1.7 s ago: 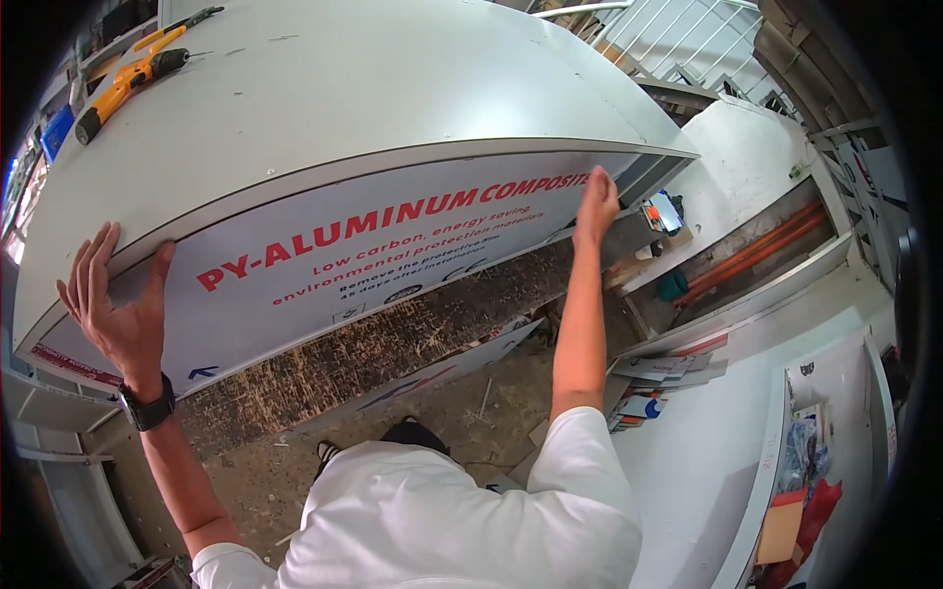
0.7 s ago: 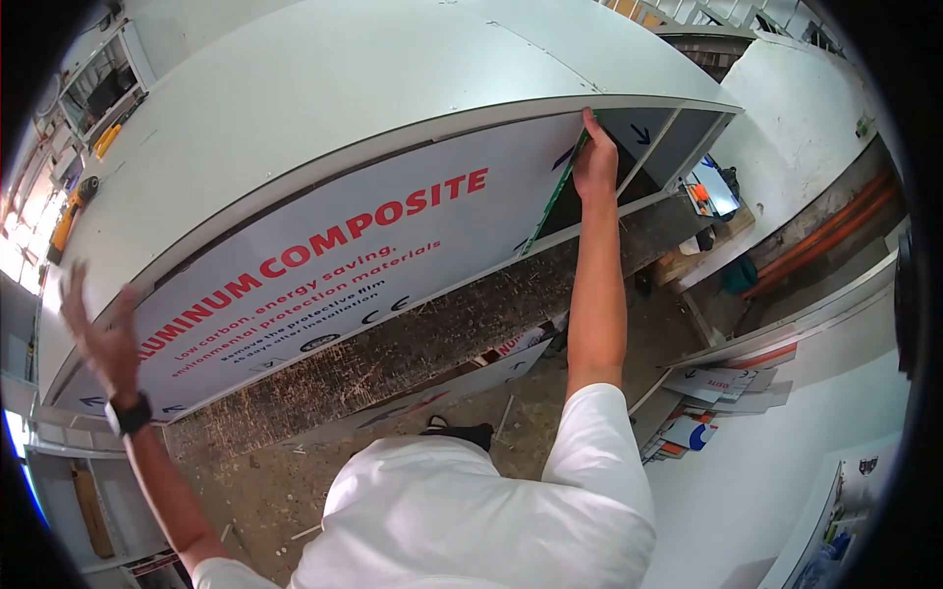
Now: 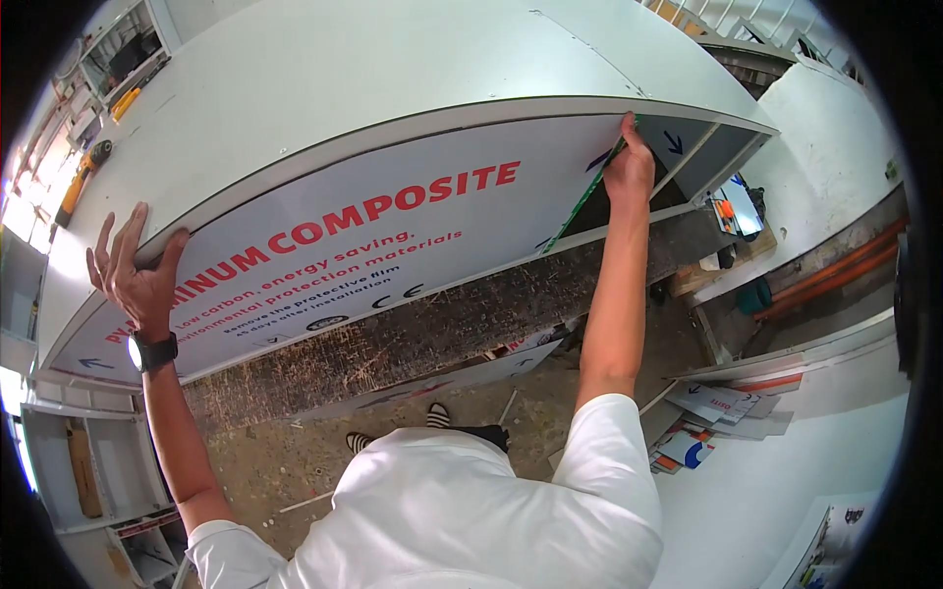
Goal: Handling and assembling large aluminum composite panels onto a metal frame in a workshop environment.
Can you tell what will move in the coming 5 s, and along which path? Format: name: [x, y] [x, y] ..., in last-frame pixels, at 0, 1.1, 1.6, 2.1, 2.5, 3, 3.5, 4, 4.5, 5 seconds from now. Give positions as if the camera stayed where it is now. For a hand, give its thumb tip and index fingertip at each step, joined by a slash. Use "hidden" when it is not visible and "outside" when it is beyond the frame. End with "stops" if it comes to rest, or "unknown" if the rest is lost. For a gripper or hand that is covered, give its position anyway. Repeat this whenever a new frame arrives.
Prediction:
large aluminum composite panel with red lettering: [354, 250] [356, 258] [368, 246] [368, 247] [364, 252] [371, 251] [373, 251] [375, 249] stops
left hand: [185, 230]/[151, 207] [432, 134]/[397, 102] [450, 130]/[419, 89] [445, 129]/[412, 90] [427, 137]/[395, 100] [440, 131]/[408, 98] [453, 130]/[414, 83] [451, 131]/[413, 88] [452, 131]/[413, 88] [444, 128]/[410, 86]
right hand: [626, 120]/[615, 111] [634, 119]/[619, 112] [629, 110]/[613, 105] [626, 109]/[614, 104] [630, 117]/[616, 110] [601, 124]/[614, 115] [600, 118]/[609, 109] [624, 116]/[619, 105] [631, 117]/[621, 108] [621, 114]/[611, 101]

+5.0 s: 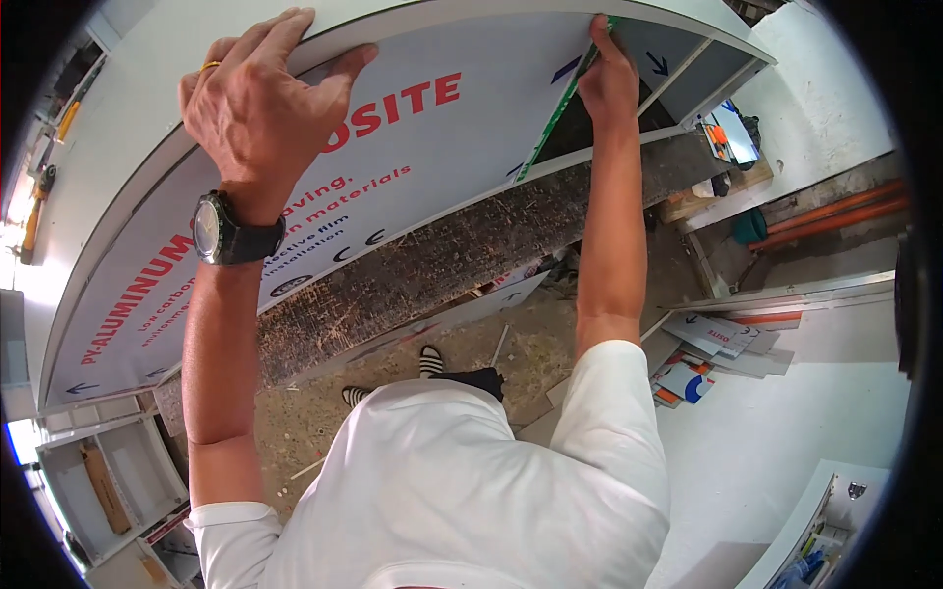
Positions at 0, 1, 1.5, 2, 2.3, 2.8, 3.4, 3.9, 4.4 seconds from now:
large aluminum composite panel with red lettering: [312, 199] [229, 251] [192, 277] [260, 246] [260, 249] [202, 291] [166, 298] [160, 287] [188, 301]
left hand: [361, 53]/[313, 15] [381, 43]/[328, 26] [321, 63]/[294, 64] [279, 100]/[246, 58] [277, 90]/[247, 53] [278, 142]/[223, 103] [131, 185]/[88, 191] [140, 191]/[110, 196] [151, 206]/[103, 195]
right hand: [593, 23]/[580, 11] [608, 25]/[631, 28] [415, 42]/[384, 2] [412, 52]/[394, 7] [413, 51]/[393, 7] [366, 63]/[332, 17] [389, 46]/[367, 1] [403, 42]/outside [388, 64]/[361, 10]

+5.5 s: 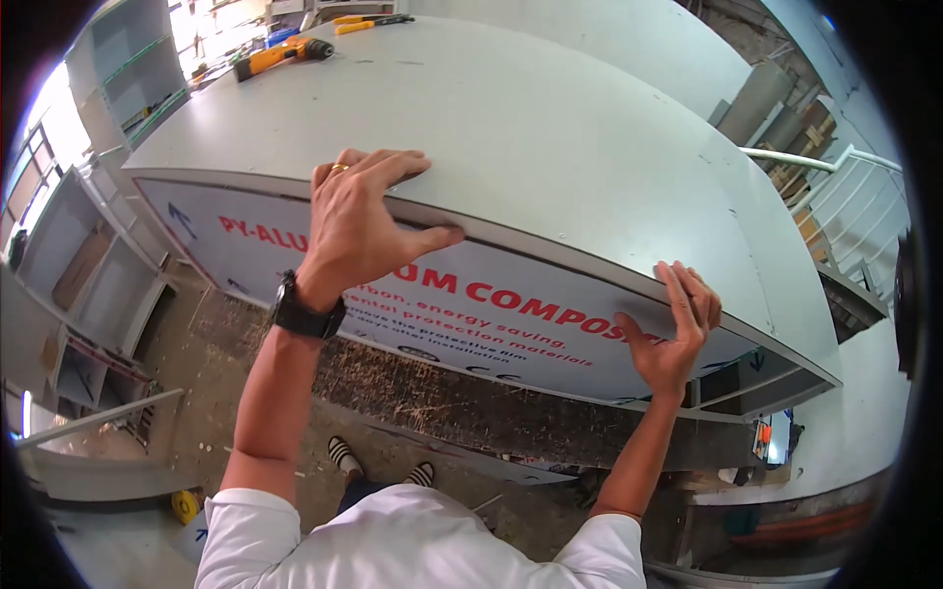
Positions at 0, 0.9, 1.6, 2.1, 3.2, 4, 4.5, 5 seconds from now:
large aluminum composite panel with red lettering: [427, 309] [466, 312] [476, 324] [485, 323] [544, 340] [456, 331] [436, 327] [427, 330]
left hand: [455, 237]/[425, 169] [450, 238]/[420, 172] [446, 236]/[420, 163] [448, 234]/[419, 163] [612, 278]/[642, 248] [516, 262]/[519, 183] [484, 267]/[479, 176] [465, 283]/[421, 211]
right hand: [615, 309]/[657, 267] [625, 298]/[654, 268] [628, 303]/[653, 264] [655, 298]/[662, 266] [658, 299]/[660, 271] [657, 296]/[663, 266] [640, 304]/[654, 272] [609, 311]/[645, 303]

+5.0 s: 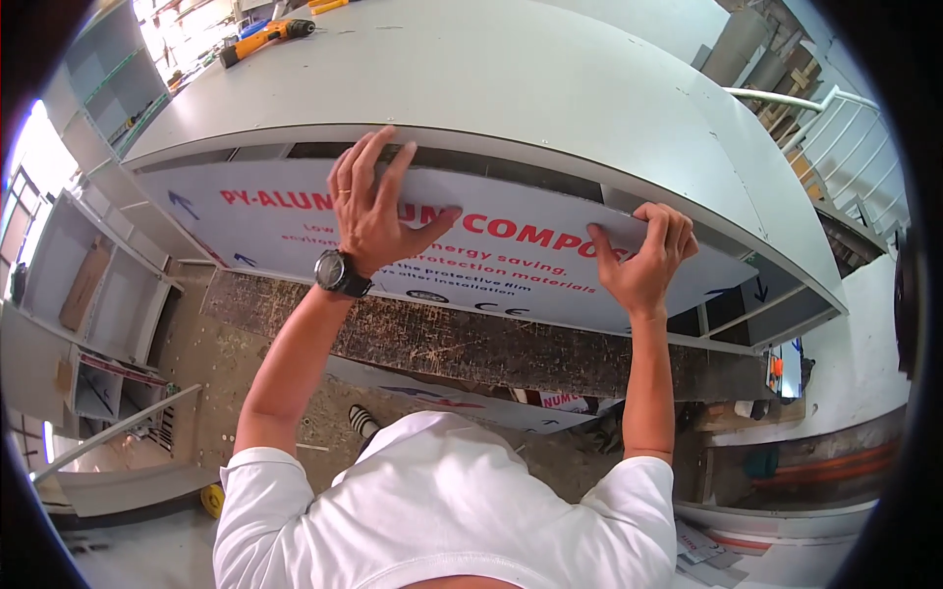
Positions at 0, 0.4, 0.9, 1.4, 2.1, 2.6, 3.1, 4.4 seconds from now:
large aluminum composite panel with red lettering: [435, 247] [426, 254] [425, 253] [416, 242] [403, 252] [275, 293] [189, 368] [130, 441]
left hand: [465, 201]/[419, 136] [438, 208]/[371, 192] [426, 217]/[358, 218] [437, 237]/[369, 228] [384, 279]/[280, 255] [90, 400]/[67, 422] [76, 405]/[71, 436] [213, 421]/[181, 428]
right hand: [603, 221]/[636, 209] [597, 244]/[633, 238] [608, 257]/[644, 235] [603, 274]/[654, 259] [670, 281]/[738, 272] [330, 205]/[394, 97] [164, 255]/[184, 204] [78, 371]/[81, 353]

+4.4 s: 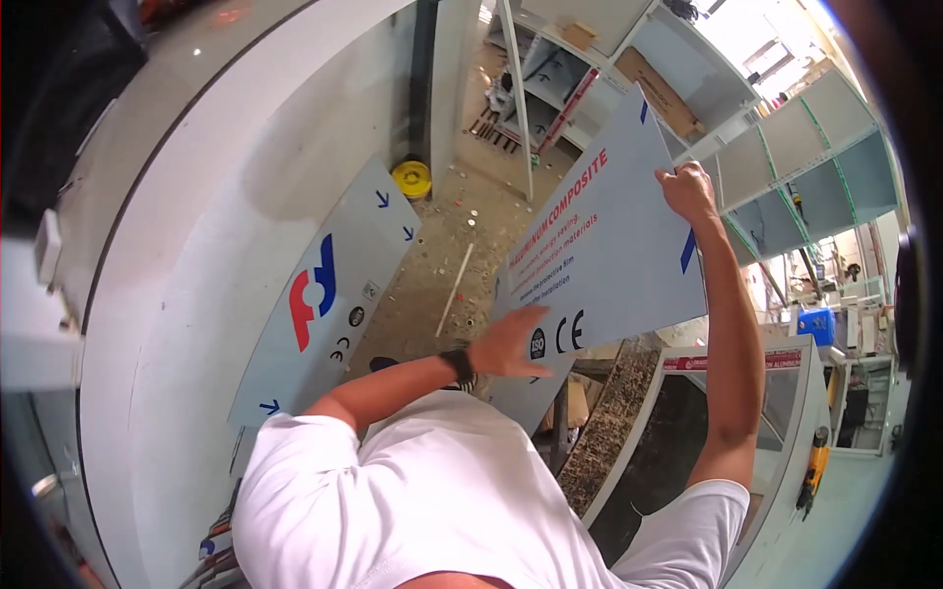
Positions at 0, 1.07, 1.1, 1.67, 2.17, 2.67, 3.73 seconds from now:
large aluminum composite panel with red lettering: [567, 250] [582, 111] [591, 98] [471, 70] [363, 153] [453, 21] [453, 21]
narrow plain off-white panel: [454, 88] [454, 88] [454, 88] [454, 88] [454, 88] [454, 88] [475, 48]
left hand: [546, 367]/[548, 308] [424, 173]/[417, 181] [415, 170]/[409, 179] [286, 197]/[288, 205] [237, 215]/[246, 234] [407, 87]/[380, 88] [453, 48]/[440, 65]
right hand: [658, 172]/[670, 179] [488, 77]/[487, 91] [478, 76]/[478, 91] [447, 136]/[462, 142] [577, 222]/[584, 224] [541, 196]/[545, 202] [562, 251]/[562, 258]

